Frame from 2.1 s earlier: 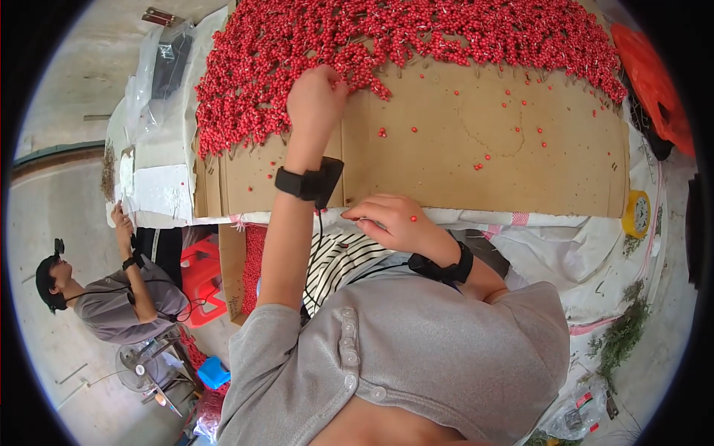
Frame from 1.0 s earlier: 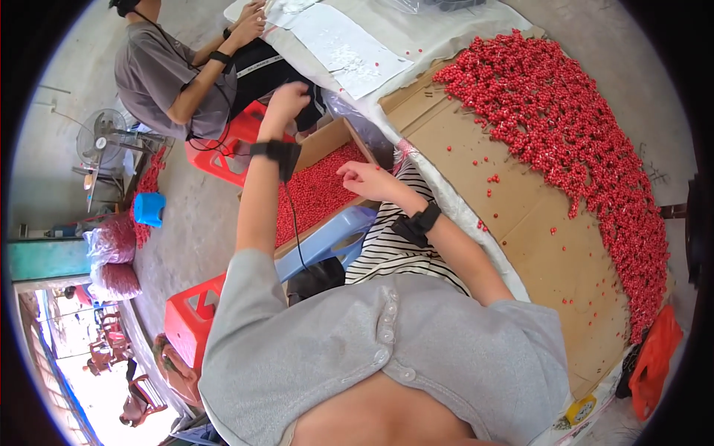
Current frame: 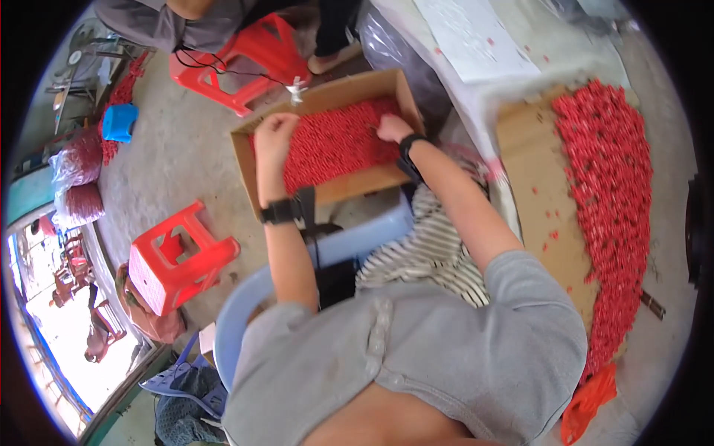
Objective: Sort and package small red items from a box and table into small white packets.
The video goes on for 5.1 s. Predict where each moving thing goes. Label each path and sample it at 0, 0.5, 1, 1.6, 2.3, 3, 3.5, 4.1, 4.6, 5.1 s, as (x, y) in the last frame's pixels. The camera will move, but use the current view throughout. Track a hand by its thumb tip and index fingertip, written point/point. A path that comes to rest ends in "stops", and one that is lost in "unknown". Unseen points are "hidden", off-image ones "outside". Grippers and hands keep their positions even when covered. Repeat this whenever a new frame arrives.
white patterned bowl: (379, 126) (372, 139) (336, 118) (368, 123) (354, 117) (375, 125) (366, 132) (330, 113) (384, 138) (357, 116)
artificial berry sprig: (296, 89) (294, 117) (300, 135) (321, 130) (310, 137) (324, 129) (312, 136) (317, 132) stops
left hand: (294, 119)/(295, 119) (289, 135)/(284, 137) (296, 154)/(289, 156) (311, 159)/(304, 158) (291, 152)/(291, 156) (304, 149)/(307, 151) (295, 151)/(297, 153) (299, 149)/(301, 152) (304, 146)/(303, 149) (300, 152)/(301, 152)
right hand: (380, 127)/(382, 127) (369, 141)/(367, 134) (346, 130)/(346, 97) (367, 134)/(377, 113) (362, 120)/(364, 101) (371, 133)/(379, 120) (377, 128)/(368, 118) (341, 130)/(339, 93) (377, 139)/(376, 136) (364, 118)/(364, 96)

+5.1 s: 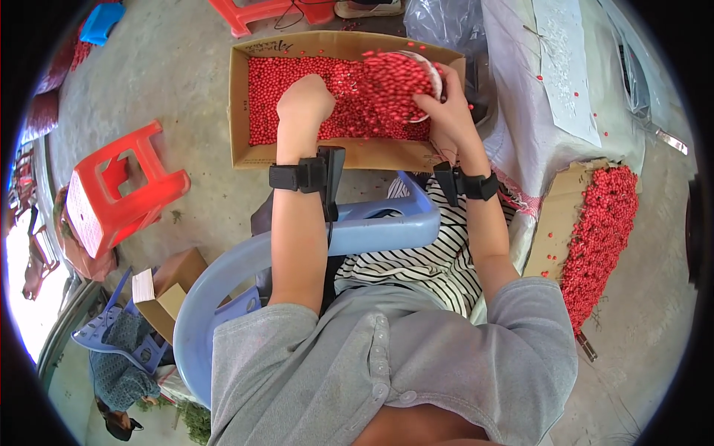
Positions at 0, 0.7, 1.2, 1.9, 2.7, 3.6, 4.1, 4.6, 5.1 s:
white patterned bowl: (411, 86) (401, 99) (391, 93) (408, 76) (411, 95) (381, 109) hidden hidden hidden
artificial berry sprig: (348, 80) (368, 86) (354, 76) (368, 82) (351, 82) (363, 76) (341, 57) (546, 93) (564, 316)
left hand: (319, 99)/(317, 98) (338, 96)/(335, 99) (325, 86)/(324, 90) (334, 92)/(332, 94) (320, 83)/(315, 86) (331, 89)/(326, 86) (315, 65)/(311, 64) (516, 106)/(510, 96) (559, 314)/(561, 311)
right hand: (421, 93)/(426, 69) (396, 105)/(398, 96) (410, 101)/(406, 82) (408, 86)/(429, 63) (424, 101)/(424, 82) (382, 107)/(386, 111) (396, 93)/(401, 94) (542, 288)/(550, 284) (516, 354)/(522, 356)

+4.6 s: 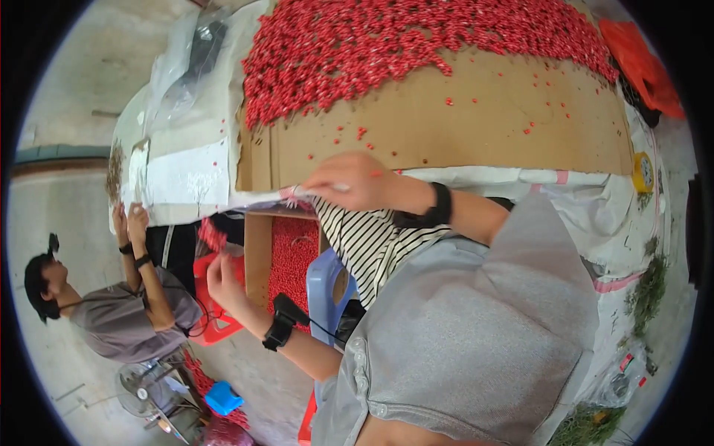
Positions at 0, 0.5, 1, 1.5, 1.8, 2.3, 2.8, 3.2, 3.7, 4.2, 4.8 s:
white patterned bowl: hidden hidden hidden hidden hidden hidden (306, 239) (323, 229) (307, 255) (266, 264) (285, 238)
artificial berry sprig: (211, 235) (440, 49) (448, 53) hidden hidden hidden hidden hidden hidden hidden hidden
artificial berry sprig: hidden hidden hidden hidden (203, 189) (209, 233) (239, 293) (232, 297) (240, 288) (269, 286) (267, 275)
left hand: (222, 257)/(222, 254) (435, 62)/(430, 60) (449, 73)/(438, 70) (233, 143)/(238, 155) (199, 217)/(196, 221) (215, 249)/(216, 249) (248, 304)/(251, 303) (243, 309)/(245, 308) (245, 301)/(248, 301) (273, 301)/(277, 302) (279, 298)/(280, 297)
right hand: (321, 192)/(311, 188) (487, 138)/(484, 130) (490, 135)/(484, 128) (468, 140)/(457, 134) (430, 132)/(418, 127) (335, 193)/(325, 193) (309, 237)/(312, 235) (322, 232)/(323, 227) (305, 251)/(307, 249) (265, 257)/(256, 251) (290, 239)/(277, 231)

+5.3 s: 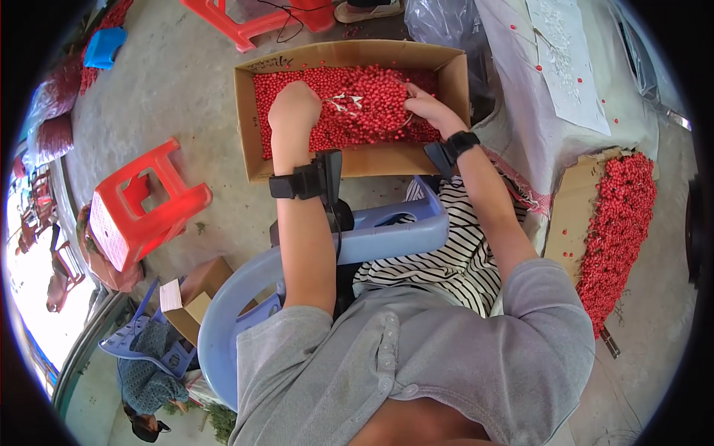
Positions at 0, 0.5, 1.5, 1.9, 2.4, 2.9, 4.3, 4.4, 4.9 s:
white patterned bowl: (385, 100) (374, 89) (404, 99) (372, 71) (394, 112) (392, 102) (403, 84) (381, 82) (395, 93)
artificial berry sprig: (344, 104) (345, 102) (348, 99) (356, 95) (367, 89) (347, 115) (349, 91) (352, 91) (364, 92)
left hand: (311, 104)/(307, 102) (315, 103)/(312, 105) (313, 104)/(310, 107) (322, 107)/(321, 109) (326, 99)/(321, 101) (313, 101)/(309, 107) (324, 97)/(315, 103) (320, 100)/(318, 102) (337, 89)/(330, 97)
right hand: (403, 107)/(397, 88) (393, 112)/(386, 73) (414, 103)/(411, 80) (387, 91)/(380, 55) (389, 116)/(391, 101) (414, 103)/(405, 83) (414, 93)/(417, 68) (402, 99)/(406, 61) (389, 99)/(404, 87)

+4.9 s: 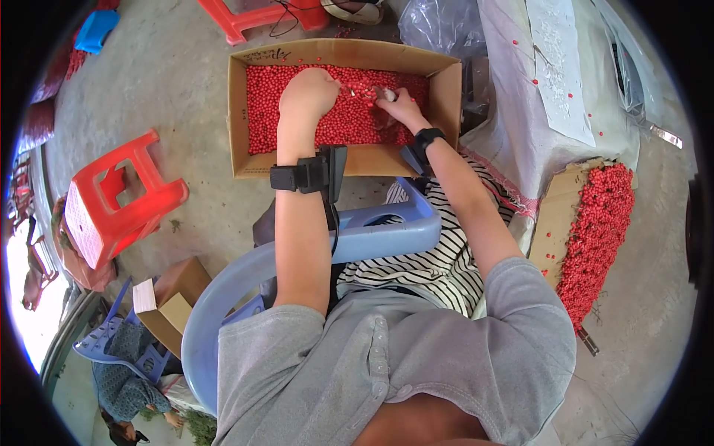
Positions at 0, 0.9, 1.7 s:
artificial berry sprig: (361, 91) (360, 70) (579, 311)
left hand: (335, 86)/(327, 93) (326, 57)/(332, 69) (582, 305)/(584, 299)
right hand: (379, 101)/(394, 91) (449, 127)/(447, 113) (514, 331)/(521, 325)

